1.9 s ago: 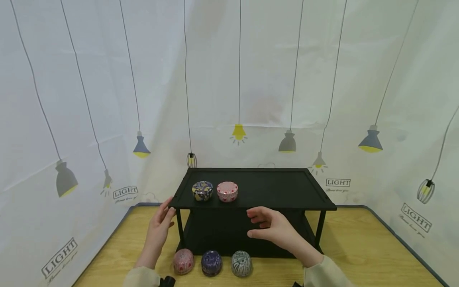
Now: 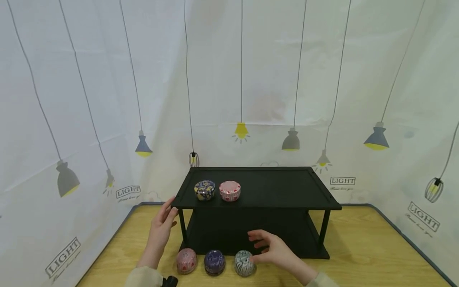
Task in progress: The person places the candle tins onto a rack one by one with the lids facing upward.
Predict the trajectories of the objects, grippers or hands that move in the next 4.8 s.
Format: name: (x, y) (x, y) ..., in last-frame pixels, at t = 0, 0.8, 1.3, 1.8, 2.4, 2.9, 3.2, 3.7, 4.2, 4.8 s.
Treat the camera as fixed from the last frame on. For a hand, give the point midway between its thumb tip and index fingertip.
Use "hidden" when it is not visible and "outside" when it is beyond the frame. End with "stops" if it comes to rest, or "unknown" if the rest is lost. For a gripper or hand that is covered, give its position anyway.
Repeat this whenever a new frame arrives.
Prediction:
right hand: (248, 238) (245, 248) (243, 250) (241, 252) (240, 255) (240, 256) (240, 256) (241, 253) (242, 252) (243, 250)

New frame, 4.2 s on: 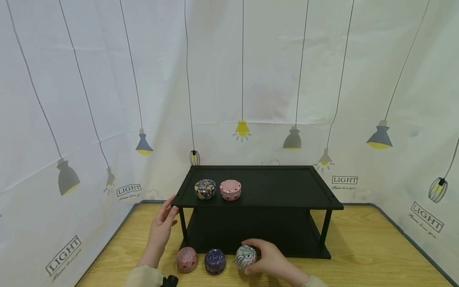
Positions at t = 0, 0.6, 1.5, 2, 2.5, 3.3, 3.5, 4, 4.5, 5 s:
gray and white patterned candle tin: (246, 257) (247, 255) (249, 252) (249, 250) (249, 248) (250, 245) (249, 244) (250, 243) stops
right hand: (242, 251) (244, 249) (246, 247) (246, 244) (246, 241) (247, 238) (247, 237) (247, 236) stops

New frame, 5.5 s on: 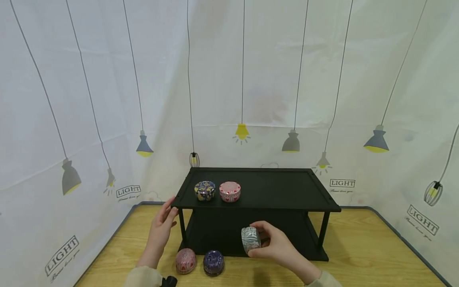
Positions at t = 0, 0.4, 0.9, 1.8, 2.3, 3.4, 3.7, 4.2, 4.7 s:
gray and white patterned candle tin: (251, 239) (251, 238) (252, 237) (253, 236) (254, 236) (254, 233) (254, 232) (254, 230) (253, 227)
right hand: (248, 233) (249, 232) (249, 230) (250, 229) (250, 229) (250, 226) (250, 225) stops

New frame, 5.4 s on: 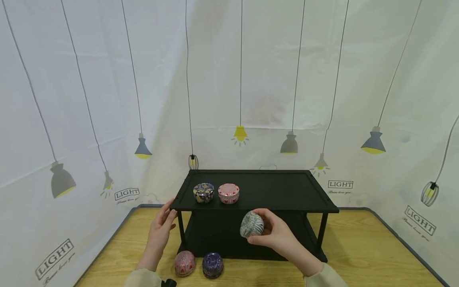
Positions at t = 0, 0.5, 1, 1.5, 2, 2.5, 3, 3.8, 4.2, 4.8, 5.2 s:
gray and white patterned candle tin: (252, 225) (251, 220) (252, 218) (252, 216) (253, 212) (253, 209) (255, 203) (257, 197) (257, 195) stops
right hand: (249, 220) (248, 215) (248, 214) (250, 211) (250, 208) (250, 205) (251, 200) (253, 194) (253, 191) stops

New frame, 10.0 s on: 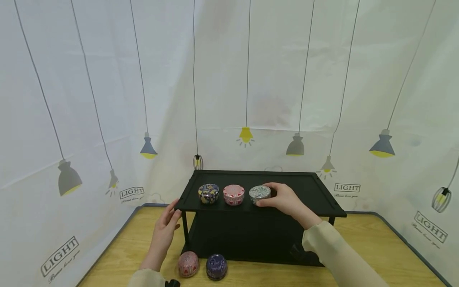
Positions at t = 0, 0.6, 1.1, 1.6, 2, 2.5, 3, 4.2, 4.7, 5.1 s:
right hand: (258, 191) (258, 191) (258, 192) (259, 191) (262, 189) (270, 192) (275, 199) (249, 237) (239, 245) (231, 248)

